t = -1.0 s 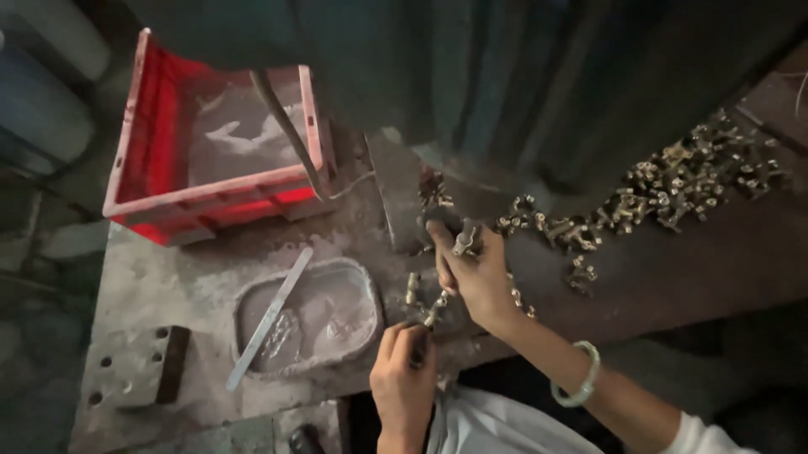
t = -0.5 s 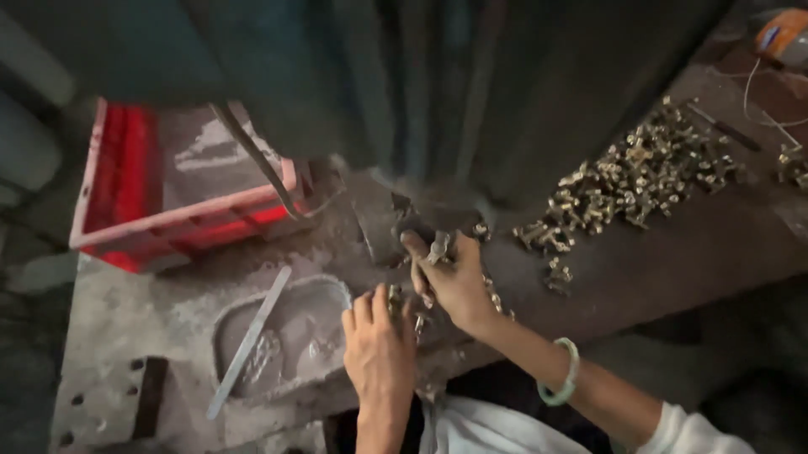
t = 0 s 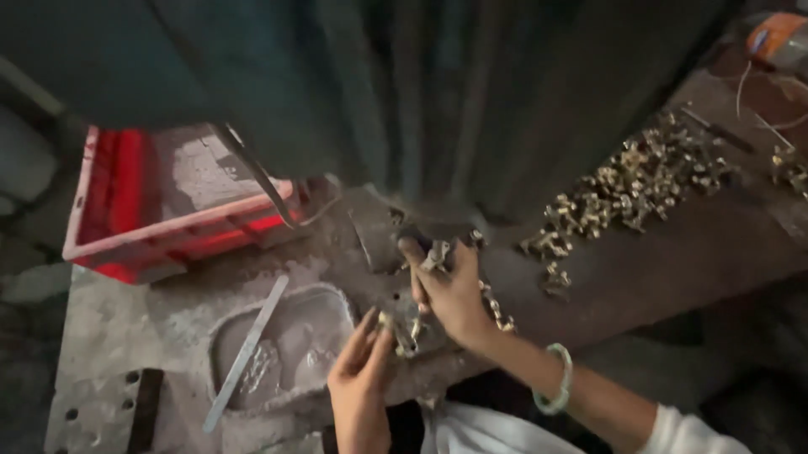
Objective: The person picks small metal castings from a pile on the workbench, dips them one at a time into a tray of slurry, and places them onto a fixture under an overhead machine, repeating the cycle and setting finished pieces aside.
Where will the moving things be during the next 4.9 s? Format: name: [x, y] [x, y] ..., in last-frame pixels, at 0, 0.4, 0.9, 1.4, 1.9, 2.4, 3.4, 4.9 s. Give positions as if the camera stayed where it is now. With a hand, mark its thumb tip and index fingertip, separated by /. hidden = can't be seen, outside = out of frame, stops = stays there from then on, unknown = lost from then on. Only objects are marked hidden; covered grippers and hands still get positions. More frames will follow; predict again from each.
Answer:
brass T-shaped casting: [437, 256] [435, 265] [435, 262] [440, 264] [436, 322] [384, 317] stops
brass T-shaped casting: [385, 322] [410, 358] [409, 361] [394, 308] [387, 338] hidden hidden hidden
left hand: [386, 336]/[377, 312] [406, 368]/[393, 344] [408, 373]/[394, 349] [393, 321]/[358, 287] [396, 332]/[389, 309] [342, 336]/[337, 316] [409, 313]/[374, 279] [471, 382]/[463, 354]
right hand: [398, 252]/[410, 272] [401, 256]/[422, 281] [398, 255]/[413, 278] [407, 263]/[422, 283] [434, 325]/[433, 313] [459, 333]/[449, 327] [406, 269]/[408, 258] [395, 287]/[430, 306]

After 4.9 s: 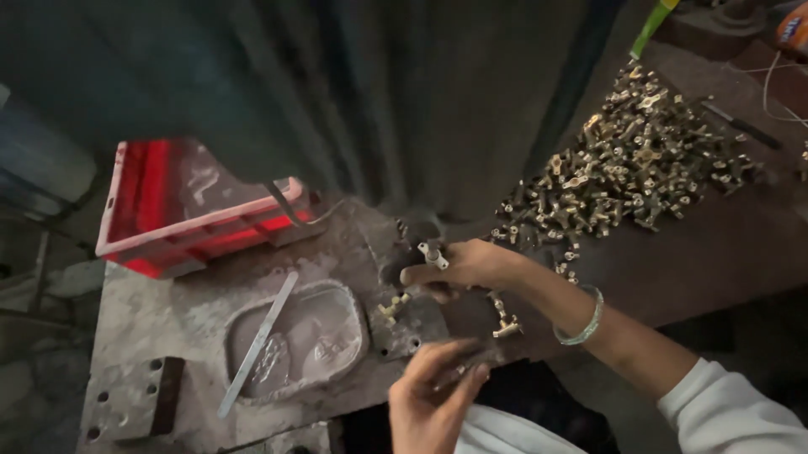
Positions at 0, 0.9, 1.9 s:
brass T-shaped casting: [504, 319] hidden [398, 344]
left hand: [482, 372]/[474, 345] [486, 320]/[490, 315] [391, 362]/[387, 353]
right hand: [405, 279]/[441, 298] [400, 262]/[420, 285] [402, 256]/[414, 272]

